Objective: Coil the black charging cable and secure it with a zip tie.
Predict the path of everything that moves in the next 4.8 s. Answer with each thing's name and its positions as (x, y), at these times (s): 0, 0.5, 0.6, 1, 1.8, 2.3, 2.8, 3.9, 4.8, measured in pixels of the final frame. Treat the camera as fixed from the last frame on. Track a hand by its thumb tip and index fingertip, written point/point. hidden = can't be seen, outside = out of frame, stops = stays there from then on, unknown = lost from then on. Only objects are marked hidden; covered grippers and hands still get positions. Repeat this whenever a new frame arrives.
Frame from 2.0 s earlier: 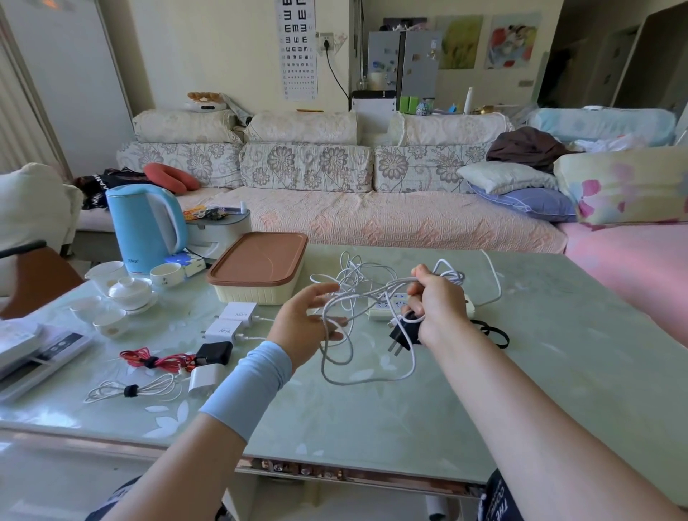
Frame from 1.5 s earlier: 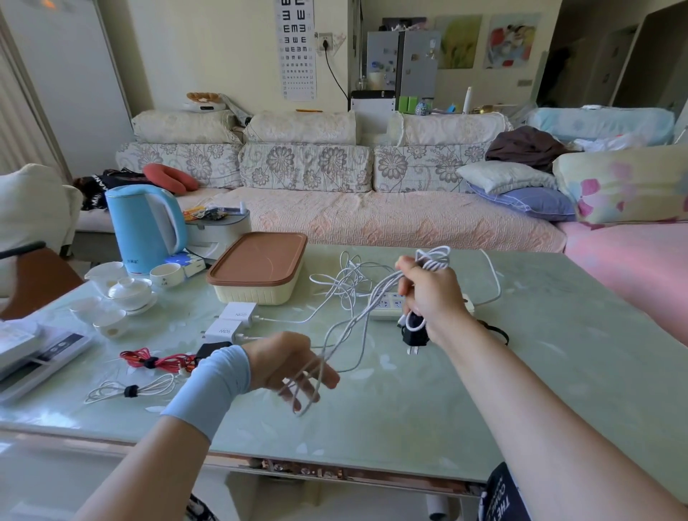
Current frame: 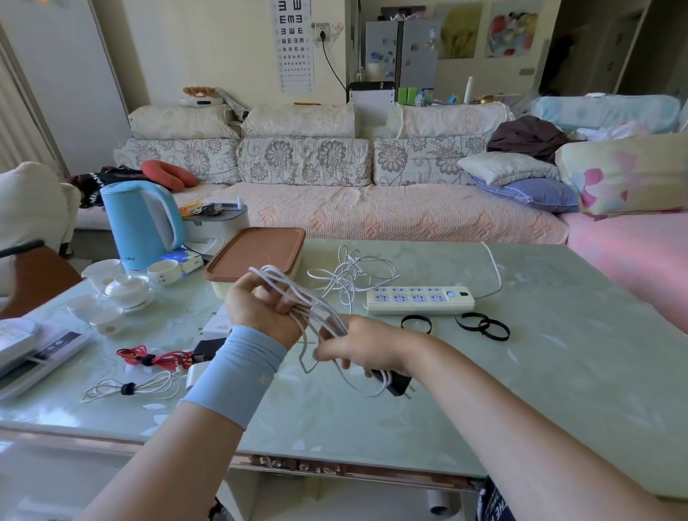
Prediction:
black charger with pale cable: (328, 325) (321, 337) (326, 338) (353, 342) (373, 314) (387, 320) (383, 326) (386, 306) (355, 303)
black cable tie: (416, 324) (416, 324) (416, 324) hidden hidden hidden hidden hidden (401, 294)
left hand: (279, 276)/(273, 281) (257, 280)/(252, 285) (253, 286)/(243, 289) (264, 309)/(286, 292) (365, 315)/(358, 328) (377, 265)/(393, 284) (378, 255)/(371, 282) (396, 284)/(411, 304) (374, 289)/(376, 292)
right hand: (309, 358)/(323, 354) (305, 376)/(309, 391) (317, 381)/(329, 391) (354, 367)/(352, 378) (376, 312)/(377, 324) (365, 311)/(383, 335) (357, 337)/(373, 358) (370, 331)/(365, 332) (409, 289)/(408, 288)

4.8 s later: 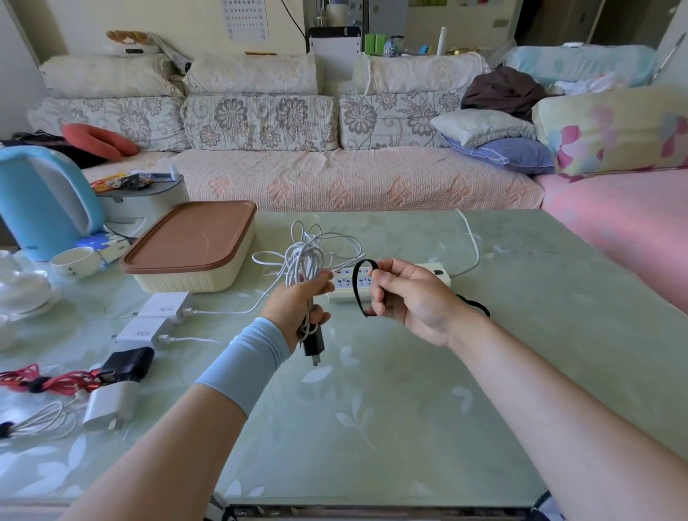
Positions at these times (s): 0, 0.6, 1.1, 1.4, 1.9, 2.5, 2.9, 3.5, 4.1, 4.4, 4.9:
black charger with pale cable: (306, 295) (323, 295) (337, 304) (342, 297) (336, 308) (329, 299) (338, 301) (331, 293) (365, 332) (368, 334) (377, 338)
black cable tie: (360, 286) (358, 278) (333, 285) (325, 287) (335, 282) (325, 279) (338, 279) (329, 287) (349, 314) (358, 317) (362, 318)
left hand: (330, 277)/(333, 280) (351, 286)/(350, 288) (349, 304)/(349, 309) (368, 331)/(356, 318) (333, 267)/(341, 305) (317, 262)/(326, 294) (325, 269)/(343, 298) (324, 256)/(342, 290) (358, 301)/(344, 329) (371, 302)/(350, 326) (368, 296)/(356, 318)
right hand: (372, 276)/(370, 275) (365, 291)/(354, 286) (338, 294)/(334, 303) (339, 296)/(349, 316) (345, 288)/(346, 309) (340, 291)/(349, 317) (333, 281)/(360, 310) (348, 304)/(343, 325) (390, 319)/(366, 333) (378, 297)/(359, 319) (361, 311)/(361, 309)

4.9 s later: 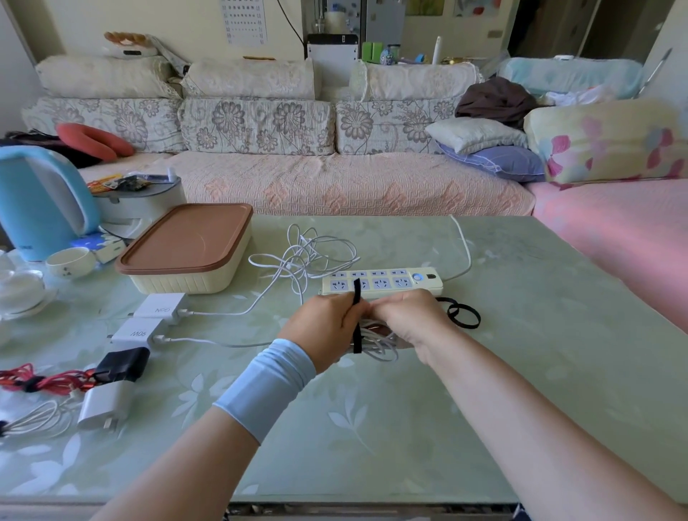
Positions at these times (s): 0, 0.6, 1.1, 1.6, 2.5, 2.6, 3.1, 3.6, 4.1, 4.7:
black charger with pale cable: (371, 339) (343, 352) (312, 348) (340, 330) (336, 342) (329, 342) (328, 331) (355, 339) (347, 325) (348, 319)
black cable tie: (357, 320) (349, 332) (319, 325) (334, 318) (348, 329) (343, 329) (342, 320) (360, 325) (358, 322) (362, 319)
left hand: (363, 299)/(351, 320) (342, 314)/(346, 335) (314, 308)/(318, 326) (330, 285)/(331, 316) (350, 321)/(344, 328) (345, 324)/(337, 330) (348, 314)/(349, 323) (360, 331)/(358, 339) (357, 336)/(349, 327) (359, 325)/(353, 314)
right hand: (356, 313)/(356, 311) (356, 312)/(353, 323) (325, 319)/(326, 322) (339, 327)/(341, 308) (350, 335)/(359, 325) (347, 333)/(354, 325) (344, 322)/(342, 300) (353, 320)/(361, 321) (357, 317)/(358, 317) (356, 305)/(363, 294)

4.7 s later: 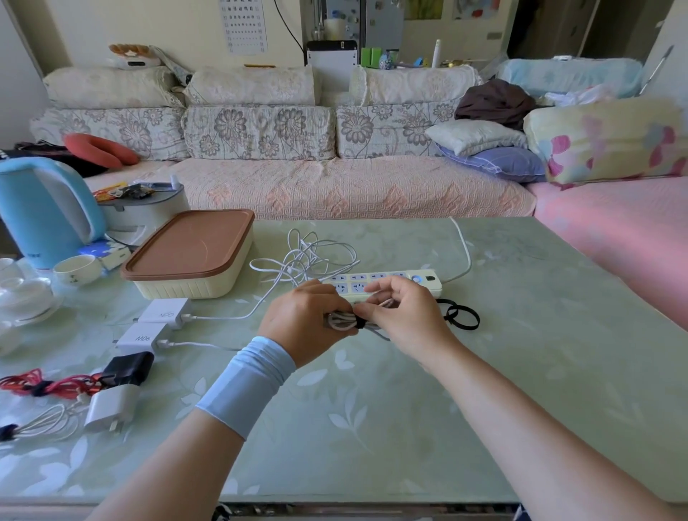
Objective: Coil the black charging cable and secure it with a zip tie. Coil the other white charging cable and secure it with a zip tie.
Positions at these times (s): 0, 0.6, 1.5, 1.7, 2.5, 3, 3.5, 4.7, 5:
black charger with pale cable: (346, 321) (355, 328) (235, 315) (240, 320) (48, 336) (71, 346) (32, 357) (71, 351) (71, 351)
black cable tie: (360, 321) (364, 327) (252, 298) (248, 292) (32, 341) hidden hidden (52, 355) (52, 355)
white charger with cable: (143, 337) (143, 337) (143, 337) (143, 337) (143, 337) (147, 336) (210, 360) (276, 390) (242, 370)
left hand: (357, 327)/(351, 316) (354, 322)/(353, 320) (252, 305)/(254, 308) (231, 302)/(255, 305) (54, 347)/(56, 318) (65, 349)/(73, 321) (94, 342)/(113, 301) (290, 302)/(288, 304) (285, 295)/(296, 291)
right hand: (353, 307)/(360, 297) (360, 340)/(362, 341) (276, 311)/(318, 258) (243, 304)/(239, 322) (141, 310)/(129, 314) (148, 341)/(150, 329) (209, 369)/(200, 349) (313, 336)/(307, 338) (331, 309)/(320, 293)

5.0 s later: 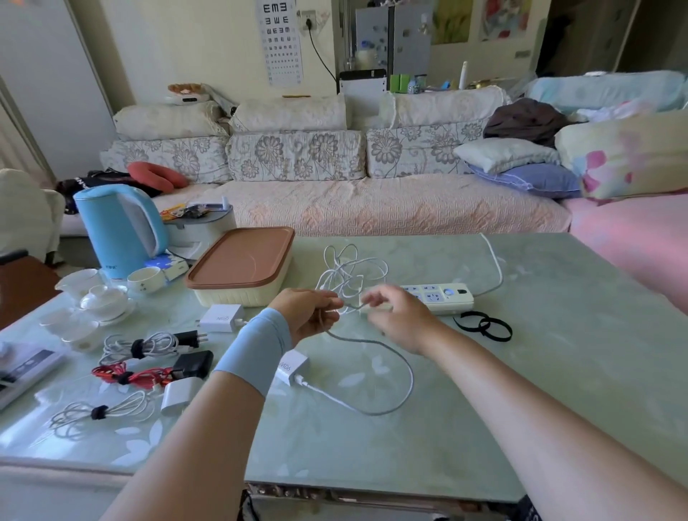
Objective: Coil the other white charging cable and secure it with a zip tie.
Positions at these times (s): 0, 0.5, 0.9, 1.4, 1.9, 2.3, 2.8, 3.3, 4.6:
white charger with cable: (291, 367) (288, 367) (318, 391) (320, 390) (279, 360) (320, 388) (279, 361) (319, 388) (283, 366)
white charger with cable: (221, 318) (236, 327) (259, 332) stops
left hand: (329, 302)/(338, 299) (324, 303)/(338, 294) (362, 309)/(368, 317) (314, 311)/(315, 307) (391, 312)/(393, 317) (353, 309)/(377, 302) (378, 291)/(380, 283) (346, 294)/(372, 278) (196, 257)/(215, 286)
right hand: (370, 315)/(360, 301) (356, 296)/(356, 300) (406, 262)/(405, 266) (416, 266)/(408, 265) (394, 286)/(381, 272) (422, 323)/(397, 324) (393, 272)/(391, 292) (416, 251)/(394, 260) (389, 253)/(386, 264)

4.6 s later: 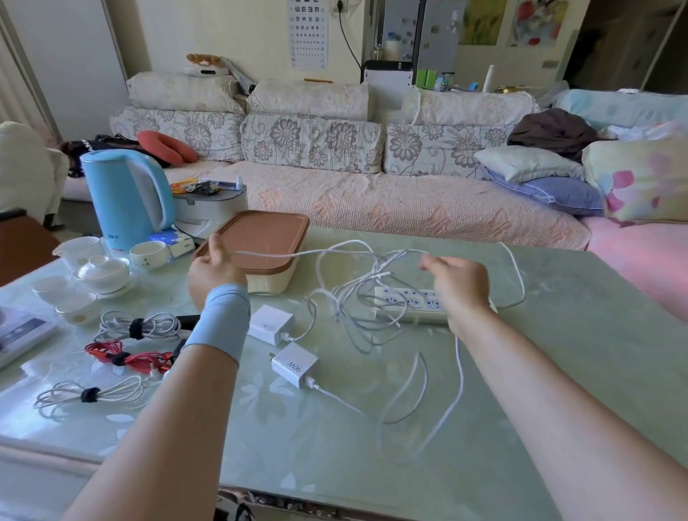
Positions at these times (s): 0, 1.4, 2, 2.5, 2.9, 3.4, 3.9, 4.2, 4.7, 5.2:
white charger with cable: (295, 365) (307, 369) (312, 366) (310, 365) (307, 368) (308, 365) (312, 363) (311, 380) (308, 367) (304, 368)
left hand: (211, 237)/(228, 270) (369, 290)/(373, 306) (365, 301)/(369, 301) (370, 289)/(369, 292) (379, 294)/(373, 286) (319, 275)/(326, 254) (367, 277)/(367, 288) (398, 289)/(400, 293) (358, 291)/(359, 297) (357, 295)/(347, 295)
right hand: (420, 255)/(417, 267) (481, 250)/(460, 248) (393, 284)/(395, 287) (432, 295)/(423, 264) (402, 268)/(421, 296) (462, 243)/(448, 251) (464, 233)/(450, 237) (462, 234)/(449, 234) (441, 311)/(437, 299) (432, 255)/(423, 266)

